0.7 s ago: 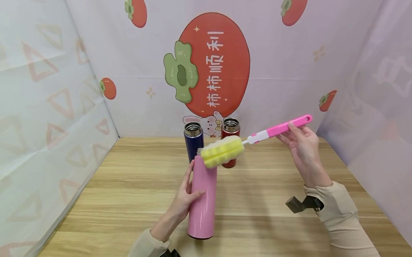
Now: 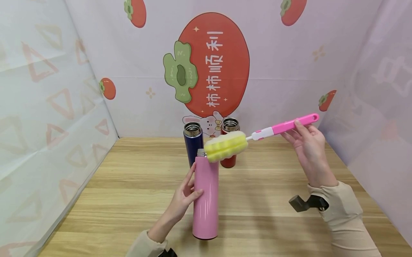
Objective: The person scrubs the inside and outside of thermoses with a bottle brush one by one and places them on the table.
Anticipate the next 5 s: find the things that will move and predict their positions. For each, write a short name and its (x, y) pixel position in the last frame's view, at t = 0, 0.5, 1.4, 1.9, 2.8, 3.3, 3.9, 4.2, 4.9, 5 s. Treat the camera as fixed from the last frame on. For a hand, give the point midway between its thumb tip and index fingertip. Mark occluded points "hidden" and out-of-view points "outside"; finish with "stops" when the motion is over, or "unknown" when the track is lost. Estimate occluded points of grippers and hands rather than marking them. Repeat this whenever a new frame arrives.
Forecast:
pink thermos: (206, 194) (207, 192) (204, 183) (203, 181) (206, 195) (208, 197) (206, 196) (205, 194) (207, 193) (207, 191)
bottle brush with pink handle and yellow sponge: (259, 135) (256, 140) (246, 164) (243, 178) (249, 152) (254, 139) (256, 136) (259, 135) (259, 139) (257, 141)
left hand: (199, 178) (198, 175) (194, 167) (193, 165) (198, 176) (200, 178) (201, 178) (200, 178) (197, 176) (197, 175)
right hand: (297, 122) (294, 124) (275, 135) (267, 142) (280, 123) (288, 116) (292, 115) (297, 116) (294, 118) (293, 119)

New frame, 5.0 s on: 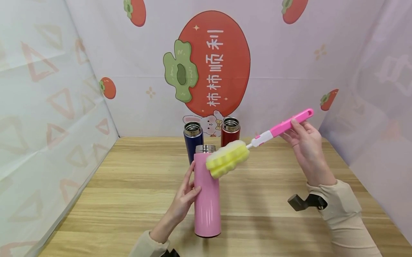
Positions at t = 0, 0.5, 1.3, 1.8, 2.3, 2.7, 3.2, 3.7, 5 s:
pink thermos: (207, 191) (203, 184) (202, 179) (202, 185) (203, 189) (201, 189) (194, 183) (183, 172) (174, 165)
bottle brush with pink handle and yellow sponge: (257, 141) (251, 156) (246, 174) (247, 163) (253, 148) (258, 140) (262, 147) (260, 159) (244, 173)
left hand: (197, 175) (193, 169) (191, 165) (193, 169) (193, 173) (192, 174) (182, 169) (168, 162) (154, 157)
right hand: (294, 119) (282, 127) (270, 137) (275, 131) (286, 123) (296, 121) (299, 128) (295, 139) (274, 153)

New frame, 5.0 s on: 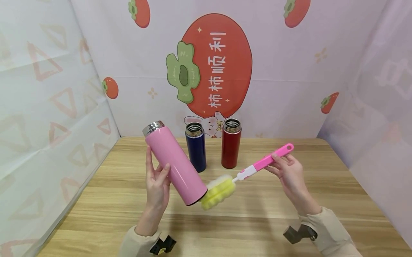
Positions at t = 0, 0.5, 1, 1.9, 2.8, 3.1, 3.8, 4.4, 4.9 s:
pink thermos: (176, 164) (176, 159) (172, 161) (169, 165) (168, 161) (168, 162) (159, 161) (151, 156) (148, 153)
bottle brush with pink handle and yellow sponge: (245, 173) (235, 180) (240, 181) (248, 173) (232, 182) (239, 179) (259, 173) (271, 174) (274, 174)
left hand: (157, 156) (157, 153) (155, 156) (149, 160) (152, 158) (152, 159) (145, 157) (144, 152) (142, 148)
right hand: (275, 154) (265, 159) (272, 160) (279, 155) (263, 161) (270, 159) (293, 160) (304, 161) (307, 161)

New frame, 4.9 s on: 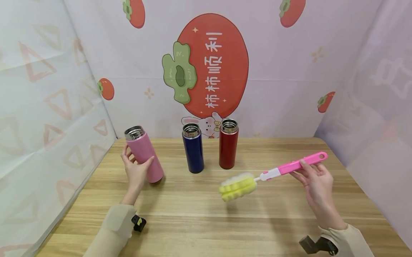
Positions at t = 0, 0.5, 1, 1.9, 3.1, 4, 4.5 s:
left hand: (139, 150) (140, 153) (138, 158) (132, 169) (176, 160) (188, 144) (192, 143)

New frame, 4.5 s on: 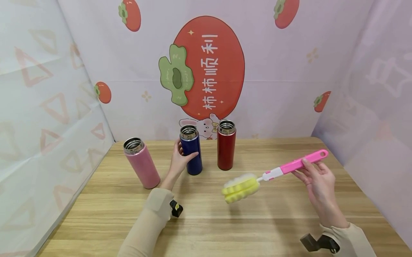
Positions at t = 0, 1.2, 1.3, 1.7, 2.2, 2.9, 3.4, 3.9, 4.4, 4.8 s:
dark blue thermos: (191, 150) (201, 172) (202, 174) (208, 184) (215, 193) (219, 197) (219, 199) stops
bottle brush with pink handle and yellow sponge: (273, 173) (280, 167) (281, 166) (288, 160) (292, 147) (281, 138) (271, 138) (248, 127) (227, 128) (226, 133)
left hand: (190, 144) (199, 166) (200, 169) (207, 179) (214, 188) (218, 192) stops
right hand: (307, 159) (315, 155) (316, 154) (325, 148) (333, 132) (321, 120) (308, 111) (270, 84) (230, 91) (228, 102)

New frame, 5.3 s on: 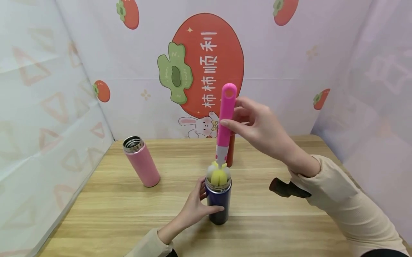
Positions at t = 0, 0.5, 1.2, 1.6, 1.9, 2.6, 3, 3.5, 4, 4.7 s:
dark blue thermos: (218, 198) (219, 198) (218, 197) (217, 197) (211, 195) (203, 195) (202, 196) (200, 194) stops
bottle brush with pink handle and yellow sponge: (223, 141) (221, 153) (217, 178) (223, 179) (224, 180) (227, 181) (237, 177) (249, 170) (245, 169) (241, 169)
left hand: (218, 192) (218, 193) (217, 192) (217, 192) (214, 194) (207, 196) (205, 197) (203, 195) stops
right hand: (223, 120) (218, 136) (214, 166) (226, 163) (236, 167) (255, 163) (268, 159) (283, 151) (279, 151) (275, 151)

